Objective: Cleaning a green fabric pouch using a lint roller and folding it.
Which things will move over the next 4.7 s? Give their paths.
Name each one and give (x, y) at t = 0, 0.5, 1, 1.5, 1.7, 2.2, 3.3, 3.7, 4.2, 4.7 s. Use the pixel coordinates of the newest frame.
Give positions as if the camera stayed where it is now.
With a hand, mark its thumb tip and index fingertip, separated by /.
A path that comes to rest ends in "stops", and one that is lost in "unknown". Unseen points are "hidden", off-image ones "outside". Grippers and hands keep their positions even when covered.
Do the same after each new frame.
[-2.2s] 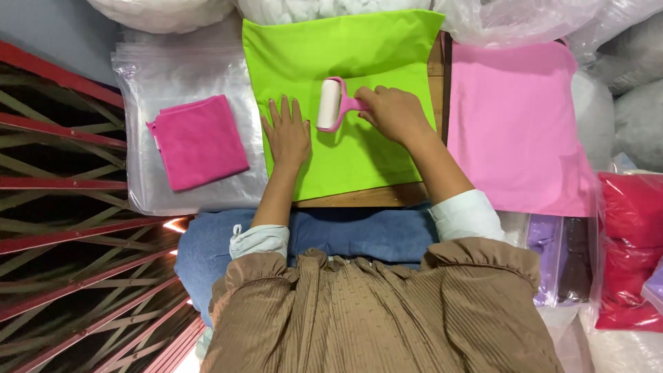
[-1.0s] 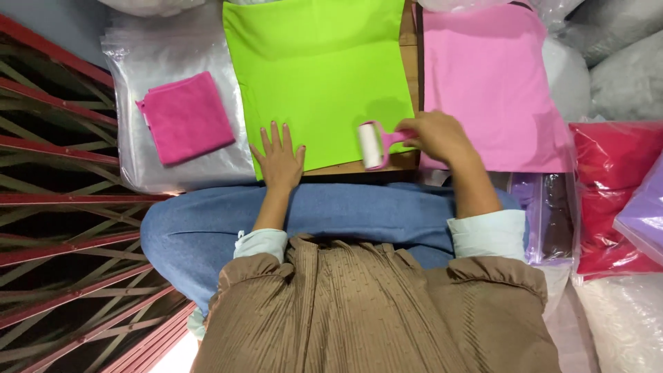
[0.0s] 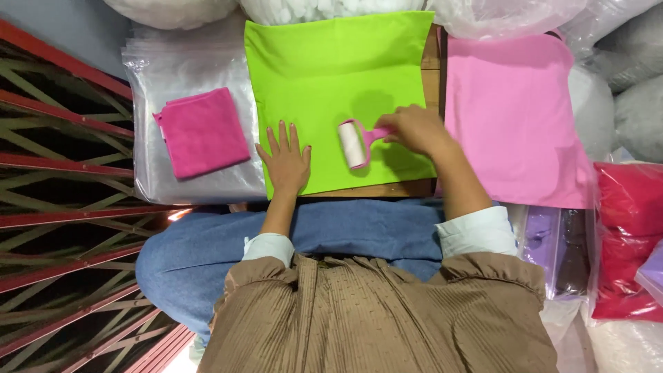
pink lint roller: (360, 142) (364, 109) (347, 99) (395, 114) (403, 136) (426, 166) (306, 155) (330, 131) (318, 113) (327, 137)
left hand: (307, 146)/(291, 127) (287, 132)/(271, 111) (272, 118)/(263, 99) (301, 144)/(285, 124) (298, 161)/(281, 141) (295, 171)/(279, 151) (270, 153)/(263, 134) (266, 137)/(264, 119) (257, 120)/(258, 101) (260, 131)/(259, 114)
right hand: (388, 140)/(383, 130) (390, 108)/(385, 97) (376, 100)/(371, 89) (419, 117)/(416, 103) (425, 138)/(421, 124) (448, 170)/(444, 156) (335, 157)/(331, 145) (352, 132)/(351, 120) (343, 114)/(339, 101) (353, 142)/(348, 129)

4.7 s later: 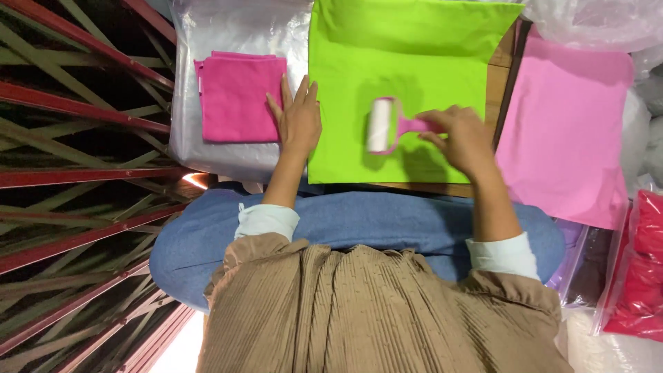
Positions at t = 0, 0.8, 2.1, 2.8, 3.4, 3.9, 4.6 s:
pink lint roller: (391, 125) (409, 171) (445, 131) (429, 96) (475, 143) (462, 175) (450, 126)
left hand: (313, 105)/(314, 85) (327, 157)/(321, 133) (358, 136)/(350, 116) (374, 100)/(361, 74) (367, 139)/(354, 112) (362, 146)/(349, 120) (412, 124)/(401, 98)
right hand: (418, 136)/(416, 121) (438, 184)/(435, 169) (470, 137)/(468, 121) (456, 102)/(455, 90) (501, 149)/(500, 135) (487, 184)/(485, 168) (472, 140)/(474, 124)

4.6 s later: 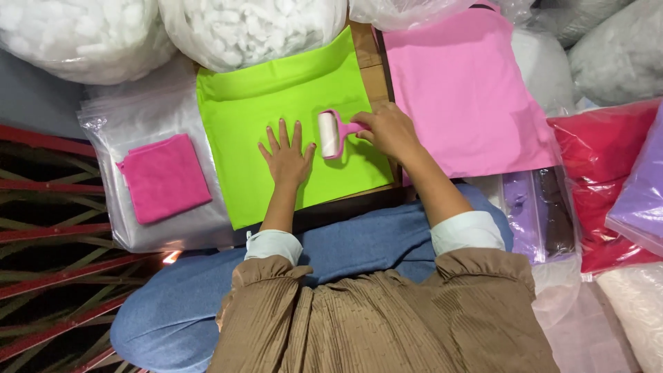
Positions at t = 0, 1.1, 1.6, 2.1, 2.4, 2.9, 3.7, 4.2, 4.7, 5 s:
pink lint roller: (337, 133) (264, 183) (323, 170) (323, 169) (368, 133) (331, 107) (330, 134) (378, 152) (473, 82) (464, 93)
left hand: (312, 143)/(297, 125) (246, 179)/(237, 163) (286, 166)/(271, 149) (288, 173)/(267, 156) (284, 184)/(263, 169) (250, 154)/(232, 140) (284, 150)/(266, 132) (305, 165)/(287, 147) (438, 146)/(435, 117) (403, 138)/(403, 123)
right hand: (360, 136)/(357, 122) (293, 180)/(288, 171) (353, 168)/(348, 155) (356, 167)/(349, 155) (389, 132)/(385, 119) (352, 109)/(348, 97) (359, 130)/(353, 117) (402, 154)/(398, 141) (471, 120)/(489, 98) (412, 144)/(416, 121)

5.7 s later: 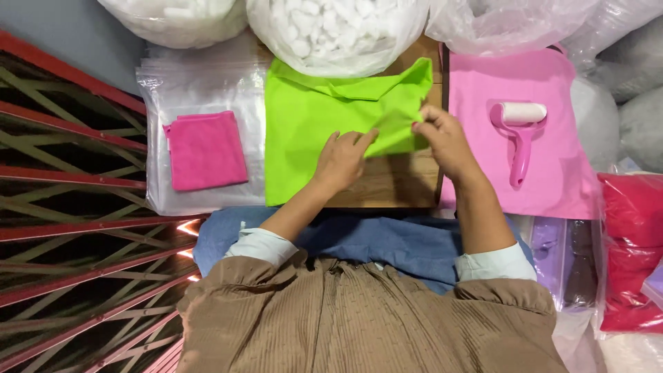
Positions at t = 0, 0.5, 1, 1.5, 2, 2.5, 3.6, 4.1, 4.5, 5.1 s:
green fabric zipper pouch: (340, 122) (412, 101) (380, 105) (409, 94) (387, 111) (402, 114) (302, 89) (315, 122) (303, 79) (358, 137)
left hand: (365, 161)/(372, 133) (321, 109)/(321, 111) (340, 106)/(344, 110) (345, 138)/(347, 129) (317, 108)/(315, 97) (349, 134)/(350, 124) (162, 57)/(166, 64) (265, 90)/(264, 90) (199, 65)/(199, 69) (279, 182)/(276, 180)
right hand: (417, 124)/(420, 125) (518, 63)/(520, 67) (338, 140)/(347, 111) (472, 83)/(473, 78) (491, 84)/(531, 55) (351, 131)/(350, 124) (563, 76)/(562, 77) (345, 155)/(345, 128) (399, 75)/(399, 68) (448, 187)/(451, 184)

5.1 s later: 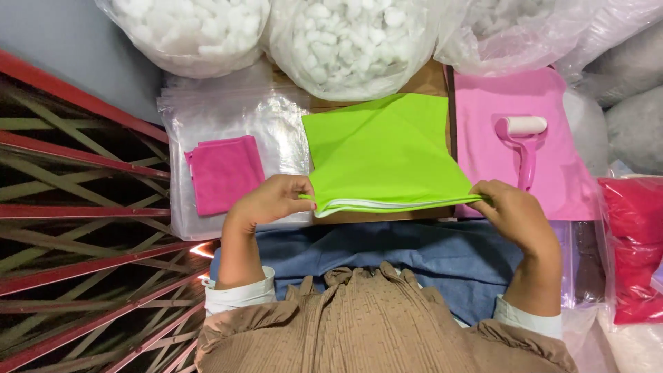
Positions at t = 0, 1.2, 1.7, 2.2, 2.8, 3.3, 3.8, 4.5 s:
green fabric zipper pouch: (383, 157) (384, 171) (387, 161) (388, 180) (379, 168) (388, 151) (386, 162) (384, 156)
left hand: (316, 205)/(313, 203) (308, 238)/(312, 211) (312, 184)/(311, 184) (324, 218)/(311, 222) (310, 180)/(306, 177) (309, 131)/(309, 125) (304, 161)/(299, 161) (298, 149)/(295, 147)
right hand: (473, 200)/(474, 197) (473, 222)/(471, 218) (480, 187)/(479, 184) (493, 207)/(495, 210) (462, 168)/(461, 165) (482, 130)/(481, 123) (475, 141)/(478, 125) (468, 115)/(471, 115)

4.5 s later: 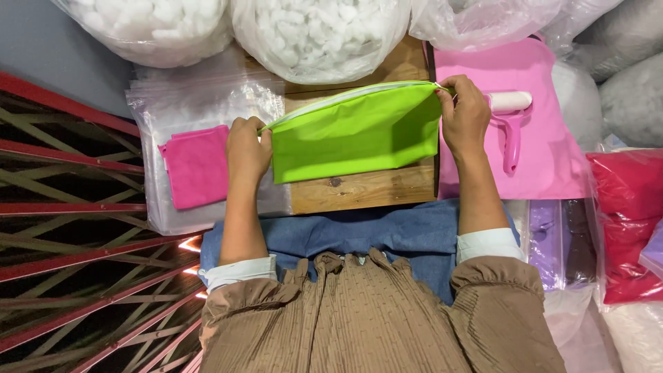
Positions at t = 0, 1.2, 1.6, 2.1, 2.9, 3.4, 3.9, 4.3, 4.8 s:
left hand: (265, 133)/(263, 131) (297, 137)/(294, 134) (271, 105)/(268, 105) (289, 117)/(286, 114) (274, 115)/(269, 115) (276, 132)/(271, 132) (290, 127)/(286, 130) (293, 125)/(287, 127) (287, 131)/(282, 132)
right hand: (440, 87)/(442, 86) (420, 108)/(421, 105) (434, 94)/(442, 86) (421, 100)/(424, 98) (434, 82)/(438, 85) (438, 105)/(441, 103) (423, 121)/(428, 111) (421, 126)/(424, 117) (429, 115)/(434, 112)

